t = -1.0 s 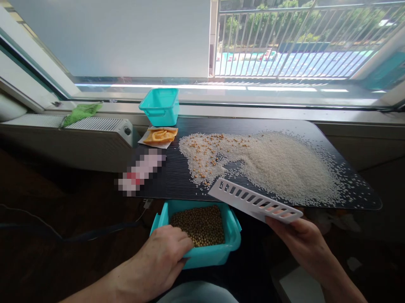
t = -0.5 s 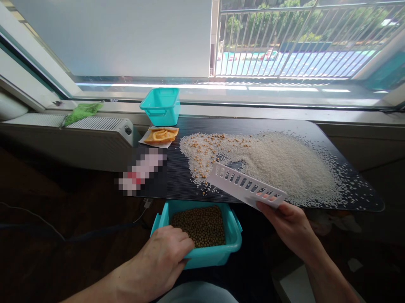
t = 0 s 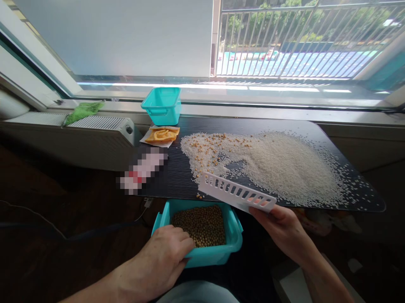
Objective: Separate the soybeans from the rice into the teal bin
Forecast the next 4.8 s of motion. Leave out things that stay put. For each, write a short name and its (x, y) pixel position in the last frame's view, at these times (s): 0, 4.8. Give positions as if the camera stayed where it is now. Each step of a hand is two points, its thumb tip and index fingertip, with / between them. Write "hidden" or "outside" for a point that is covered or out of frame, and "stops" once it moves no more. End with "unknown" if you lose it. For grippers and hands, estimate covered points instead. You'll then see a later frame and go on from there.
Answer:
white slotted plastic scraper: (237, 193) (347, 205)
right hand: (248, 208)/(240, 203) (363, 212)/(342, 204)

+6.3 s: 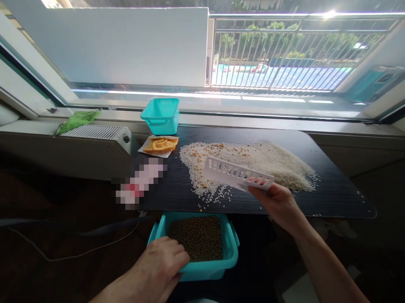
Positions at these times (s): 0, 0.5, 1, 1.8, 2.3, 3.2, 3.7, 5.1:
white slotted plastic scraper: (237, 175) (219, 186) (221, 195) (252, 182) (256, 175) (238, 195) (236, 171) (222, 176)
teal bin with soybeans: (194, 244) (196, 243) (203, 243) stops
left hand: (169, 270)/(180, 276) (171, 269)/(183, 275) (179, 270)/(189, 275) (180, 269)/(190, 276) (183, 268)/(191, 275) (185, 271)/(192, 276) (182, 278)/(190, 283) (184, 272)/(191, 278)
right hand: (247, 187)/(243, 183) (232, 195)/(226, 195) (236, 202)/(230, 202) (259, 195)/(256, 191) (264, 186)/(261, 184) (250, 205)/(241, 202) (247, 181)/(243, 182) (236, 183)/(234, 185)

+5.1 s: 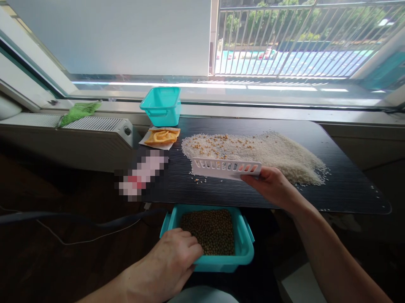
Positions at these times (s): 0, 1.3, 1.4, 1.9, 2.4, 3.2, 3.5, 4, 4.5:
white slotted plastic scraper: (226, 169) (243, 223) (253, 210) (258, 151) (254, 154) (253, 162) (254, 168) (258, 169) (250, 171)
right hand: (241, 176)/(238, 178) (269, 224)/(255, 218) (276, 215)/(261, 208) (266, 160)/(263, 156) (265, 167)/(261, 162) (265, 174)/(260, 169) (266, 179)/(261, 173) (273, 181)/(266, 175) (263, 180)/(257, 175)

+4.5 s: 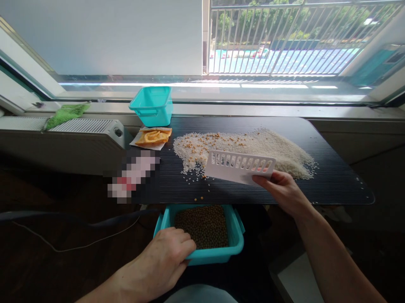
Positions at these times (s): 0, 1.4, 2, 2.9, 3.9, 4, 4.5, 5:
white slotted plastic scraper: (240, 167) (193, 200) (263, 168) (267, 163) (244, 205) (236, 214) (213, 187) (259, 167)
left hand: (180, 258)/(187, 263) (181, 253)/(186, 258) (185, 247)/(189, 255) (186, 250)/(189, 257) (185, 250)/(189, 256) (187, 251)/(190, 255) (185, 248)/(187, 254) (187, 245)/(189, 253)
right hand: (252, 176)/(247, 171) (217, 214)/(200, 201) (268, 182)/(263, 174) (273, 178)/(269, 171) (258, 217)/(247, 207) (248, 220)/(237, 212) (232, 202)/(220, 187) (265, 179)/(258, 169)

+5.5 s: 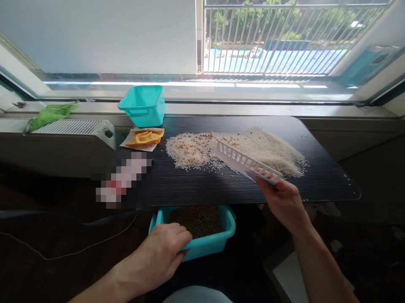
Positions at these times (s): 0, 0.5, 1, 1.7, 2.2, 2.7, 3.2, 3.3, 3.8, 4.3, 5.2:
white slotted plastic scraper: (248, 164) (243, 157) (243, 157) (233, 165) (239, 168) (224, 189) (199, 190) (218, 181) (238, 162) (233, 212) (237, 170)
right hand: (255, 177)/(249, 169) (250, 169)/(246, 165) (249, 170)/(245, 165) (242, 175)/(237, 169) (250, 181)/(243, 174) (242, 197)/(232, 191) (216, 201)/(204, 190) (227, 194)/(218, 183) (245, 177)/(240, 171) (247, 220)/(236, 211) (245, 182)/(237, 171)

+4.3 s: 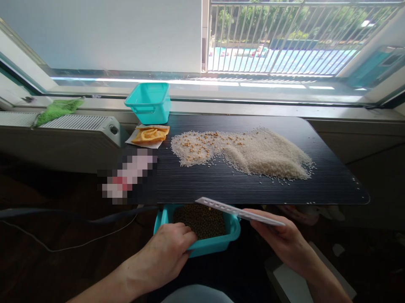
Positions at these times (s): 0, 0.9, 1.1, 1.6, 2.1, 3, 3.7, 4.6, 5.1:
white slotted plastic scraper: (239, 212) (243, 170) (250, 166) (236, 165) (234, 165) (225, 208) (252, 151) (240, 153) (245, 156)
right hand: (253, 221)/(242, 212) (251, 183)/(243, 171) (256, 182)/(250, 172) (243, 178)/(237, 170) (242, 180)/(235, 173) (236, 208)/(225, 204) (259, 164)/(254, 162) (248, 165)/(244, 162) (250, 169)/(247, 165)

